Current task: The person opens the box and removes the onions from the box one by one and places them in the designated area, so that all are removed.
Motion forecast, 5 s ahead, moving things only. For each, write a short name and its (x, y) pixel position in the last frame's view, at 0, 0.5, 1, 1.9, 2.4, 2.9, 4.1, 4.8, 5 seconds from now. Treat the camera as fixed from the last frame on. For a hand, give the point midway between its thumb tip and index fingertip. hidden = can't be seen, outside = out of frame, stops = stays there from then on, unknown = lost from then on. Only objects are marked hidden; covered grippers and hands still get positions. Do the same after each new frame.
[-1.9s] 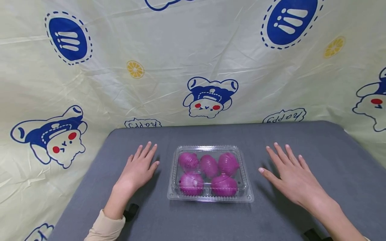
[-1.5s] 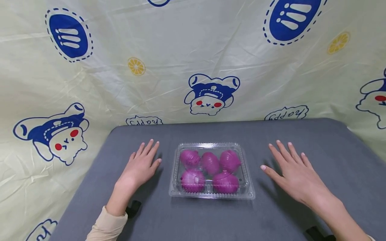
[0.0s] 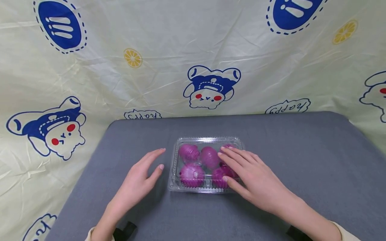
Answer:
left hand: (173, 157) (173, 163) (173, 167) (177, 173) (177, 174) (178, 173) (178, 174) (183, 173) (184, 171)
right hand: (226, 168) (204, 176) (188, 178) (177, 186) (178, 184) (179, 185) (181, 185) (176, 181) (177, 181)

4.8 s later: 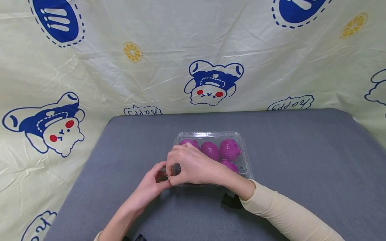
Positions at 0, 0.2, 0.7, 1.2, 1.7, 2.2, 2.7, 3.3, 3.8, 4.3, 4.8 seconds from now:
right hand: (177, 179) (178, 178) (177, 175) (195, 174) (211, 174) (228, 172) (230, 172) (234, 167) (236, 164) (237, 161) (241, 145)

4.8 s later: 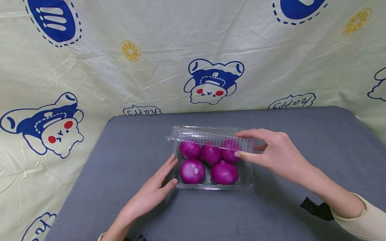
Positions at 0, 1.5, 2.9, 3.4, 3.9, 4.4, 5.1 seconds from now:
right hand: (242, 145) (250, 94) (241, 108) (240, 115) (240, 116) (244, 117) (244, 116)

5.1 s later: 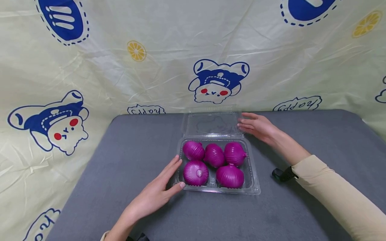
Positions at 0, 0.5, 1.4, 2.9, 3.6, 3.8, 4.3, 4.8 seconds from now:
purple onion: (235, 153) (235, 153) (235, 153) (235, 154) (235, 153) (236, 151) (242, 144) (251, 143)
right hand: (248, 117) (250, 122) (252, 139) (238, 156) (238, 154) (239, 153) (245, 147) (253, 146)

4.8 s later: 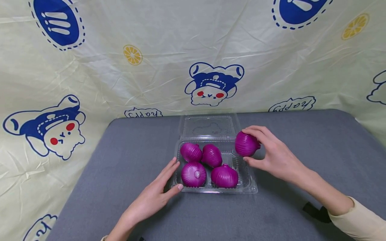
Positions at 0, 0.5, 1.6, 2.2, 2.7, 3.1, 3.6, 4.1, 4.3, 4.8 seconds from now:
purple onion: (247, 144) (258, 145) (271, 151) stops
right hand: (249, 146) (262, 146) (273, 152) (272, 151) (272, 151) (274, 149) (276, 148) (272, 150) (268, 152) (254, 161)

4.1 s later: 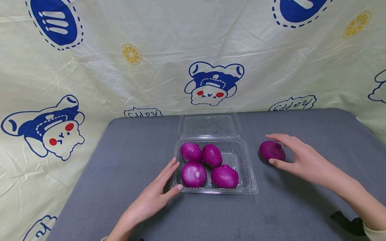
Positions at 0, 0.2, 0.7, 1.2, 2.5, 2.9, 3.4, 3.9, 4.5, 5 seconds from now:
purple onion: (224, 177) (224, 177) (224, 177) (224, 177) (223, 176) (221, 176) (221, 176) (222, 175) (224, 172) (227, 162)
right hand: (272, 149) (269, 152) (254, 161) (245, 168) (229, 174) (227, 173) (227, 174) (229, 171) (232, 169) (235, 160)

